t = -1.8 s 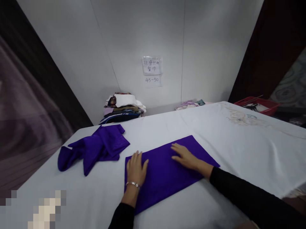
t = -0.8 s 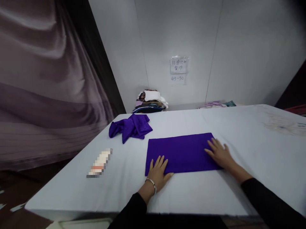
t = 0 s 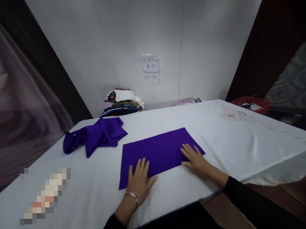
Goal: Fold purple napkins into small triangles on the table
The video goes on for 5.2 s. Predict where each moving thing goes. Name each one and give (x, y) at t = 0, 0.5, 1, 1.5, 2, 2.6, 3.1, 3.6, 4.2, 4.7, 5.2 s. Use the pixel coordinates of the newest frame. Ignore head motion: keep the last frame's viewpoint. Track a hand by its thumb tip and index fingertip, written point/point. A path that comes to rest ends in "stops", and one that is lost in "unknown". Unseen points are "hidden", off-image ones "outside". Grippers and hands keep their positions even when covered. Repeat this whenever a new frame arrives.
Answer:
purple napkin: (160, 153) (160, 152) (164, 153) (161, 151) (160, 150) (158, 151) (158, 146) (159, 148) (158, 152) (158, 152) (161, 151)
left hand: (155, 176)/(149, 162) (136, 175)/(131, 164) (128, 148)/(123, 147) (125, 143)/(124, 142) (140, 159)/(135, 150) (120, 181)/(129, 170) (98, 155)/(101, 150) (126, 138)/(124, 138) (117, 158)/(116, 151) (143, 143)/(139, 138) (119, 162)/(119, 157)
right hand: (182, 164)/(180, 149) (193, 157)/(190, 147) (182, 134)/(183, 130) (180, 131)/(180, 130) (160, 158)/(157, 148) (190, 161)/(183, 156) (202, 132)/(200, 129) (183, 127)/(183, 128) (176, 130)/(175, 124) (156, 141)/(157, 134) (173, 138)/(173, 133)

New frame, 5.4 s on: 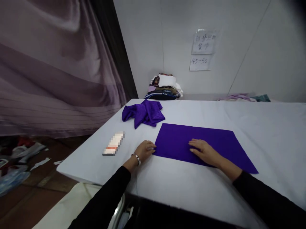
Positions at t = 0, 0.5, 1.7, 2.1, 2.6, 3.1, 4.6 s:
purple napkin: (201, 144) (200, 147) (197, 145) (190, 141) (192, 142) (191, 141) (197, 146)
left hand: (154, 151)/(156, 148) (157, 149)/(158, 151) (168, 150)/(169, 142) (168, 149)/(167, 139) (168, 152)/(169, 143) (168, 153)/(168, 143) (182, 137)/(181, 130)
right hand: (191, 150)/(187, 145) (171, 157)/(169, 153) (170, 162)/(169, 159) (232, 165)/(225, 162) (253, 170)/(249, 161) (253, 163)/(248, 154) (195, 139)/(196, 129)

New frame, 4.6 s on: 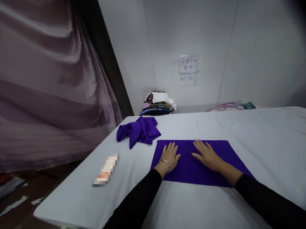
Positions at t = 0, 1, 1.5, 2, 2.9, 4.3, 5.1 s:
left hand: (179, 155)/(178, 146) (164, 145)/(160, 140) (162, 165)/(161, 156) (173, 148)/(171, 142) (172, 146)/(168, 140) (153, 147)/(151, 145) (154, 169)/(153, 172)
right hand: (193, 154)/(192, 143) (186, 151)/(187, 142) (187, 151)/(188, 143) (173, 151)/(174, 142) (180, 151)/(180, 142) (218, 147)/(218, 141) unknown

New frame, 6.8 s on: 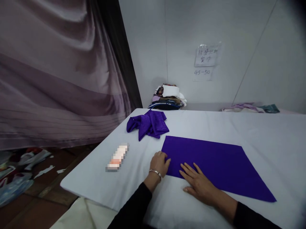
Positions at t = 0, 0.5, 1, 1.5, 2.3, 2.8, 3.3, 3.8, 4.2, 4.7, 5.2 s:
purple napkin: (209, 164) (209, 163) (205, 162) (205, 162) (205, 162) (199, 160) (197, 158) (198, 156) (196, 156) (202, 160) (201, 162)
left hand: (168, 159)/(168, 158) (190, 147)/(182, 139) (189, 147)/(182, 139) (202, 147)/(196, 138) (177, 140)/(170, 135) (186, 144)/(180, 137) (187, 144)/(181, 137) (186, 144)/(181, 136) (182, 139)/(178, 133) (164, 157)/(163, 148) (166, 143)/(165, 138)
right hand: (185, 190)/(178, 172) (186, 189)/(179, 171) (194, 147)/(194, 139) (197, 148)/(194, 140) (194, 148)/(194, 139) (186, 146)/(187, 138) (235, 147)/(237, 141) (202, 170)/(200, 154) (283, 185)/(280, 173) (237, 199)/(229, 178) (233, 173)/(229, 158)

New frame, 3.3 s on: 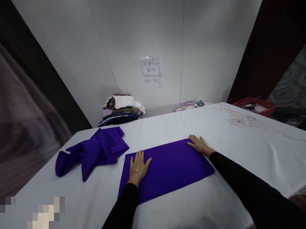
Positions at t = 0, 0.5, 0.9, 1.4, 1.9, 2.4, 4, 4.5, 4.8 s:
purple napkin: (164, 168) (163, 166) (162, 166) (166, 169) (166, 171) (166, 170) (186, 160) stops
left hand: (150, 159)/(143, 152) (150, 158)/(144, 151) (144, 155)/(139, 149) (127, 188)/(124, 177) (127, 169)/(124, 163) (132, 156)/(132, 157) (192, 136)/(184, 124) (177, 157)/(174, 147) (182, 159)/(178, 149)
right hand: (188, 142)/(188, 137) (167, 183)/(163, 164) (217, 160)/(214, 151) (197, 193)/(189, 176) (191, 167)/(186, 155) (183, 141)/(179, 139) unknown

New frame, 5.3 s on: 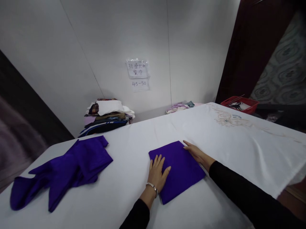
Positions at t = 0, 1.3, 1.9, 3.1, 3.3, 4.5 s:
left hand: (170, 167)/(165, 158) (169, 168)/(164, 159) (163, 158)/(156, 151) (171, 171)/(164, 160) unknown
right hand: (183, 149)/(183, 141) (167, 159)/(165, 149) (168, 156)/(168, 147) unknown

